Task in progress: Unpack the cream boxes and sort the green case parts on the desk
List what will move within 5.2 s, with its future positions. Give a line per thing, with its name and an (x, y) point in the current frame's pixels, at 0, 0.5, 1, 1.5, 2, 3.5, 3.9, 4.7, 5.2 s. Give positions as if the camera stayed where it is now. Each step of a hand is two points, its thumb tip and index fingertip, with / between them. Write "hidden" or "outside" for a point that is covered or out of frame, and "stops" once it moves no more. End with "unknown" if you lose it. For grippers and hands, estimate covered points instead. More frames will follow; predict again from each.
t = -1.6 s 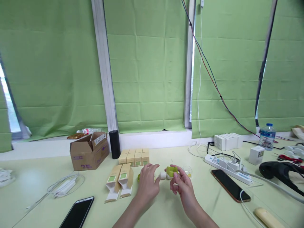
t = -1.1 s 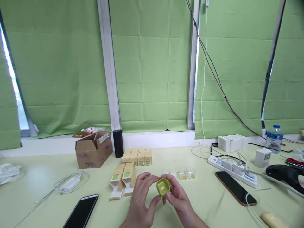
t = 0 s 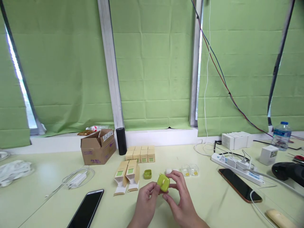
green square case cap: (163, 182) (166, 184) (164, 186) (164, 188) (164, 185) (165, 189) (165, 188) (158, 180) (149, 175)
small gold clip: (162, 184) (160, 181) (160, 187) (160, 189) (163, 184) (165, 190) (165, 188) (167, 185) (166, 185)
left hand: (161, 184)/(164, 193) (159, 186)/(159, 177) (159, 185)/(161, 188) (162, 186)/(160, 191) (162, 191)/(159, 173) (158, 192)/(163, 182) (161, 192)/(163, 182) (159, 185)/(154, 175) (144, 170)/(152, 181)
right hand: (166, 194)/(166, 177) (165, 190)/(164, 177) (165, 193)/(162, 178) (167, 194)/(160, 179) (169, 192)/(167, 171) (172, 188)/(166, 193) (173, 190)/(167, 194) stops

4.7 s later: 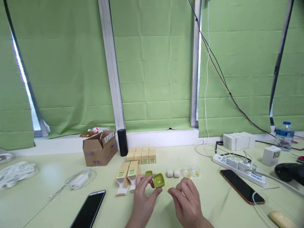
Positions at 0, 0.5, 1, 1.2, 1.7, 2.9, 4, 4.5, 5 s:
green square case cap: (159, 181) (150, 176) (145, 175) (143, 173) (139, 168) (142, 175) hidden (145, 175) (143, 176)
small gold clip: (168, 186) (167, 186) (169, 179) (165, 178) hidden hidden (161, 176) stops
left hand: (160, 186)/(156, 176) (145, 171)/(153, 182) (141, 171)/(149, 180) (141, 169)/(146, 178) (140, 172)/(136, 165) (139, 179)/(141, 172) (149, 181)/(152, 175) (143, 180)/(145, 176) (130, 176)/(132, 162)
right hand: (176, 190)/(170, 194) (176, 190)/(170, 194) (172, 181)/(171, 184) (169, 178)/(165, 181) (162, 177)/(158, 178) (153, 180)/(150, 169) (165, 210)/(157, 201) stops

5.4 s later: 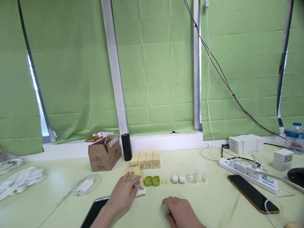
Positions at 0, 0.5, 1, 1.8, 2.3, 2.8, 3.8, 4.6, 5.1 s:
cream box with green label: (149, 160) (149, 160) (149, 160) (151, 158) (161, 157) (169, 195) (171, 197) (169, 195) (170, 198)
left hand: (135, 188)/(140, 178) (136, 183)/(139, 175) (152, 169)/(154, 168) (160, 164)/(159, 157) (159, 159)/(158, 151) (168, 193)/(164, 180) (158, 211)/(161, 183) (159, 200)/(163, 188) (160, 203)/(167, 199)
right hand: (172, 218)/(163, 207) (172, 219)/(162, 207) (170, 217)/(164, 210) (169, 217)/(164, 210) (172, 205)/(167, 201) (178, 218)/(171, 185) (181, 206)/(175, 183) (178, 208)/(175, 186) (179, 212)/(176, 188)

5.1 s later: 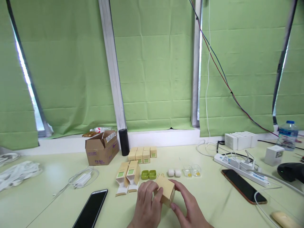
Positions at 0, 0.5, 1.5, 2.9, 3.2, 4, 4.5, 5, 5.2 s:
clear case with green cap: hidden hidden hidden (167, 190) (166, 189) (172, 186) (176, 184) (182, 198) (177, 220)
left hand: (155, 195)/(163, 191) (159, 198)/(165, 191) (162, 199)/(167, 188) (162, 201)/(165, 179) (160, 200)/(164, 178) (160, 197)/(172, 183) (154, 194)/(165, 177) (152, 192)/(163, 176) (157, 195)/(169, 182)
right hand: (173, 204)/(171, 182) (174, 199)/(172, 179) (173, 200)/(173, 177) (186, 187)/(177, 176) (181, 194)/(171, 184) (173, 189)/(175, 196) (181, 178)/(182, 183) (184, 185)/(183, 188) (175, 205)/(178, 205)

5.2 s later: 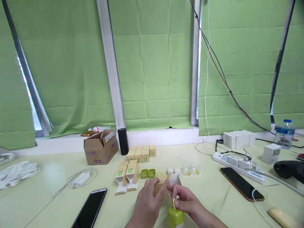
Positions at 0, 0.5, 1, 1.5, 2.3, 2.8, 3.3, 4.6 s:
cream box with green label: (164, 187) (155, 178) (153, 176) (155, 174) (155, 175) (164, 175) (167, 170) (167, 173)
clear case with green cap: (176, 218) (178, 190) (184, 198) (179, 191) (177, 194) stops
left hand: (156, 193)/(168, 181) (148, 187)/(156, 170) (151, 178)/(148, 166) (150, 178)/(151, 171) (150, 179)/(155, 172) (158, 175)/(162, 173) (163, 181)/(161, 167) (170, 188)/(165, 172)
right hand: (174, 204)/(177, 203) (177, 187)/(178, 191) (183, 189)/(181, 192) (177, 180)/(177, 185) (178, 186)/(177, 188) (169, 177)/(165, 173) (172, 171)/(168, 170) (172, 174)/(170, 172)

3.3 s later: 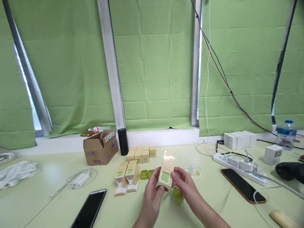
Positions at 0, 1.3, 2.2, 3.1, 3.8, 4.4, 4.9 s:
cream box with green label: (167, 171) (167, 174) (170, 178) (173, 179) (166, 181) (170, 188) (169, 190)
left hand: (163, 183)/(161, 168) (170, 190)/(165, 173) (170, 188)/(164, 172) (164, 200)/(164, 176) (153, 183)/(158, 185) (150, 186)/(162, 192) (149, 189)/(159, 193)
right hand: (172, 172)/(168, 171) (172, 175)/(171, 173) (174, 174)/(167, 174) (176, 172)/(173, 176) (171, 184)/(173, 170) (180, 176)/(179, 169) (185, 178)/(183, 176)

